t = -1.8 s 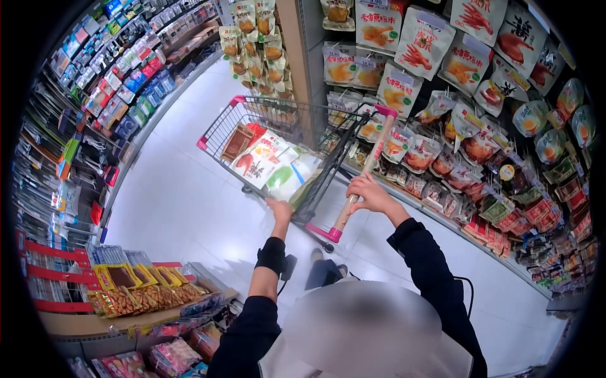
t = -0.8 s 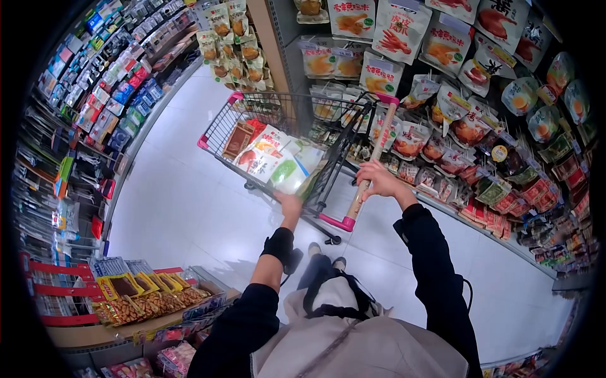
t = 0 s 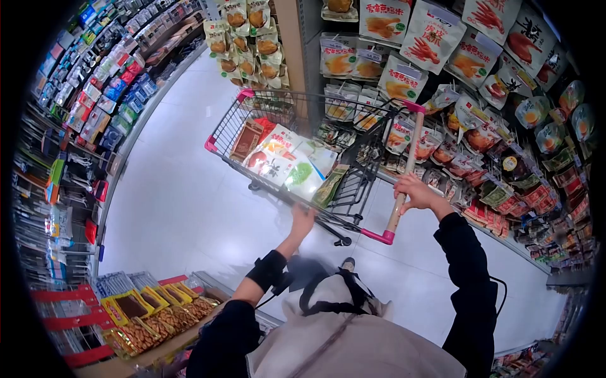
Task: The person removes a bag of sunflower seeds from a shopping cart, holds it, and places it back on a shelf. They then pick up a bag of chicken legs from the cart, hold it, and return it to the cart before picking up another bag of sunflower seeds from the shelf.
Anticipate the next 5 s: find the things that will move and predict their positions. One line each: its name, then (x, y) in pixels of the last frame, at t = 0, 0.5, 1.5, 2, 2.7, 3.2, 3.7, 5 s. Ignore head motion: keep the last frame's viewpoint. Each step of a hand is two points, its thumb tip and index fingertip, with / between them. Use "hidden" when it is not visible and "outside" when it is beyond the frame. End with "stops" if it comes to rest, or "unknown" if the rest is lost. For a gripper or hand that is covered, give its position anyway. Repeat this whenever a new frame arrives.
wire shopping cart with pink corners: (311, 161) (302, 161) (305, 158) (298, 147) (311, 152) stops
bright red sunflower seed bag: hidden hidden hidden (288, 155) (288, 155) (291, 153) (289, 150) (277, 165)
left hand: (312, 210)/(298, 200) (246, 207)/(240, 197) (252, 162)/(254, 158) (245, 125)/(247, 126) (277, 142)/(279, 140) (290, 150)/(294, 149) (286, 144)/(287, 143) (254, 130)/(257, 128)
right hand: (401, 214)/(400, 197) (405, 211)/(397, 199) (403, 197)/(399, 184) (281, 145)/(285, 141) (287, 146)/(290, 145) (293, 151)/(295, 146) (296, 149)/(298, 145) (285, 196)/(295, 184)

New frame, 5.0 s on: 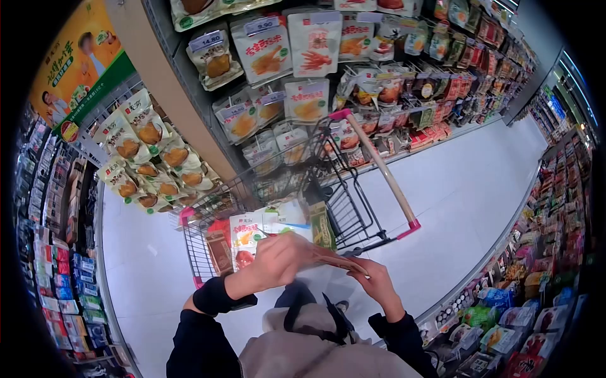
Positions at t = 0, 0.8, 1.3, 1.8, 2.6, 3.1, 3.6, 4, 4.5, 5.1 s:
bright red sunflower seed bag: (333, 261) (458, 332) (496, 257) (509, 221) (522, 191) (523, 170) (516, 138) (511, 129) (514, 118) (508, 113)
left hand: (300, 256)/(306, 253) (467, 333)/(477, 332) (509, 245)/(511, 227) (511, 214)/(507, 209) (528, 181)/(524, 179) (519, 155)/(518, 161) (518, 137)/(514, 132) (514, 128)/(509, 123) (518, 117)/(514, 113) (510, 111)/(506, 107)
right hand: (351, 273)/(350, 259) (451, 329)/(456, 317) (510, 268)/(503, 262) (519, 230)/(510, 225) (526, 196)/(519, 193) (528, 177)/(523, 175) (520, 144)/(516, 142) (516, 135)/(511, 133) (518, 124)/(514, 121) (512, 117)/(507, 115)

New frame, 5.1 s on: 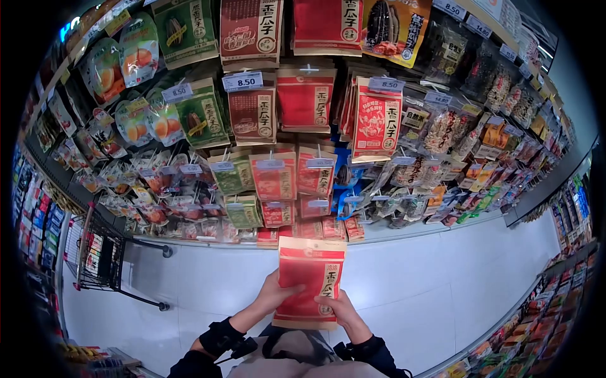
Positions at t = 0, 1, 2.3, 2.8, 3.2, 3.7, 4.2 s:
bright red sunflower seed bag: (310, 283) (301, 188) (308, 151) (307, 114) (306, 110) (306, 109) (307, 105)
left hand: (303, 286)/(302, 270) (283, 211)/(280, 197) (289, 184)/(291, 177) (287, 142)/(288, 136) (288, 137)/(290, 132) (289, 135)/(290, 131) (291, 136)/(278, 117)
right hand: (316, 300)/(315, 286) (313, 196)/(310, 191) (321, 114)/(320, 113) (318, 78)/(319, 78) (316, 76)/(316, 75) (317, 76)/(317, 77) (317, 110)/(331, 98)

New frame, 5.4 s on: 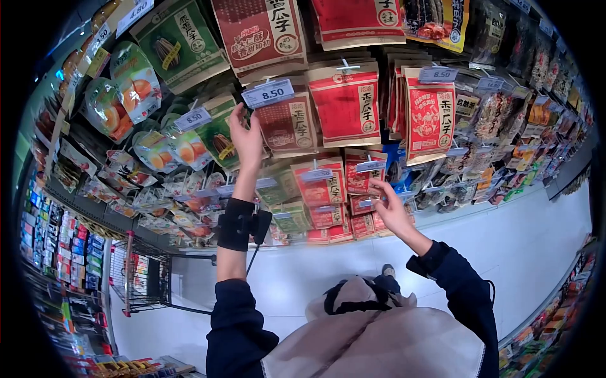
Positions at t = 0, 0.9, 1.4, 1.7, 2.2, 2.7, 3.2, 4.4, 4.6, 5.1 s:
reddish-brown sunflower seed bag: (287, 121) (287, 121) (287, 121) (287, 121) (287, 121) (290, 122) (288, 132) stops
left hand: (254, 114)/(242, 105) (263, 104)/(262, 99) (263, 101)/(261, 98) (263, 101)/(260, 98) (259, 112)/(244, 105) (288, 149)/(278, 144) (278, 163)/(277, 157) (285, 174)/(283, 167) stops
right hand: (375, 202)/(372, 181) (375, 210)/(370, 194) (374, 211)/(372, 198) (376, 213)/(373, 200) (376, 212)/(372, 199) (347, 202)/(343, 191) (321, 182)/(325, 172) (317, 170)/(314, 172) (314, 173)/(314, 178) (319, 172)/(322, 171)

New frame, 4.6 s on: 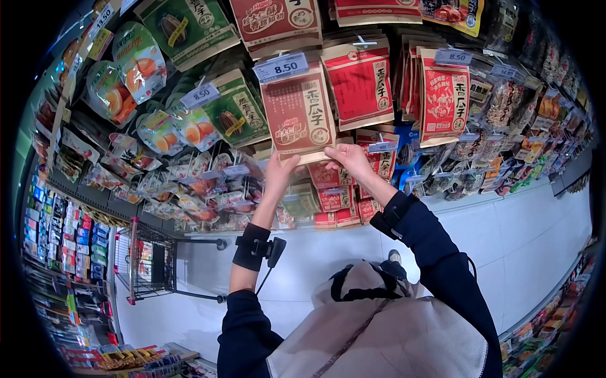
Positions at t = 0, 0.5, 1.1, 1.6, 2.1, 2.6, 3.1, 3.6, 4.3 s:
left hand: (296, 154)/(293, 147) (299, 155)/(295, 148) (325, 158)/(322, 150) (318, 159)/(319, 153) (320, 159)/(322, 157) (301, 156)/(302, 155) (304, 160)/(301, 156) (297, 158)/(293, 157) (283, 151)/(280, 149)
right hand: (326, 151)/(326, 157) (332, 150)/(335, 149) (334, 150)/(339, 152) (326, 152)/(330, 154) (328, 156)/(331, 155) (339, 147)/(340, 146) (333, 151)/(332, 145) (336, 154)/(336, 146) (384, 175)/(378, 168)

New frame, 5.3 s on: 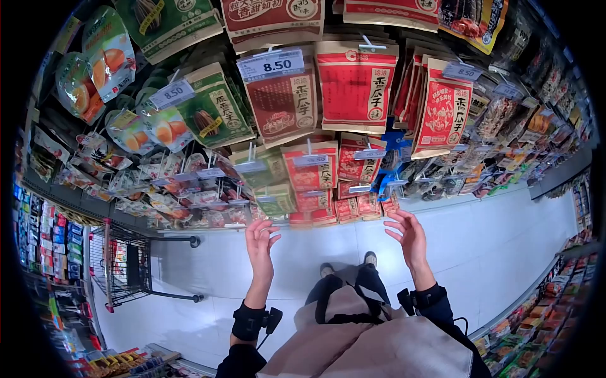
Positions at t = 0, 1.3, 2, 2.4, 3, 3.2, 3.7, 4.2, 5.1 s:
left hand: (265, 231)/(261, 219) (334, 362)/(325, 350) outside outside outside outside outside (117, 370)/(118, 367) (93, 338)/(94, 337)
right hand: (414, 217)/(398, 211) (441, 307)/(427, 306) (371, 359)/(357, 361) outside outside (186, 373)/(186, 373) (132, 350)/(134, 353) (111, 345)/(114, 347) (89, 318)/(91, 320)

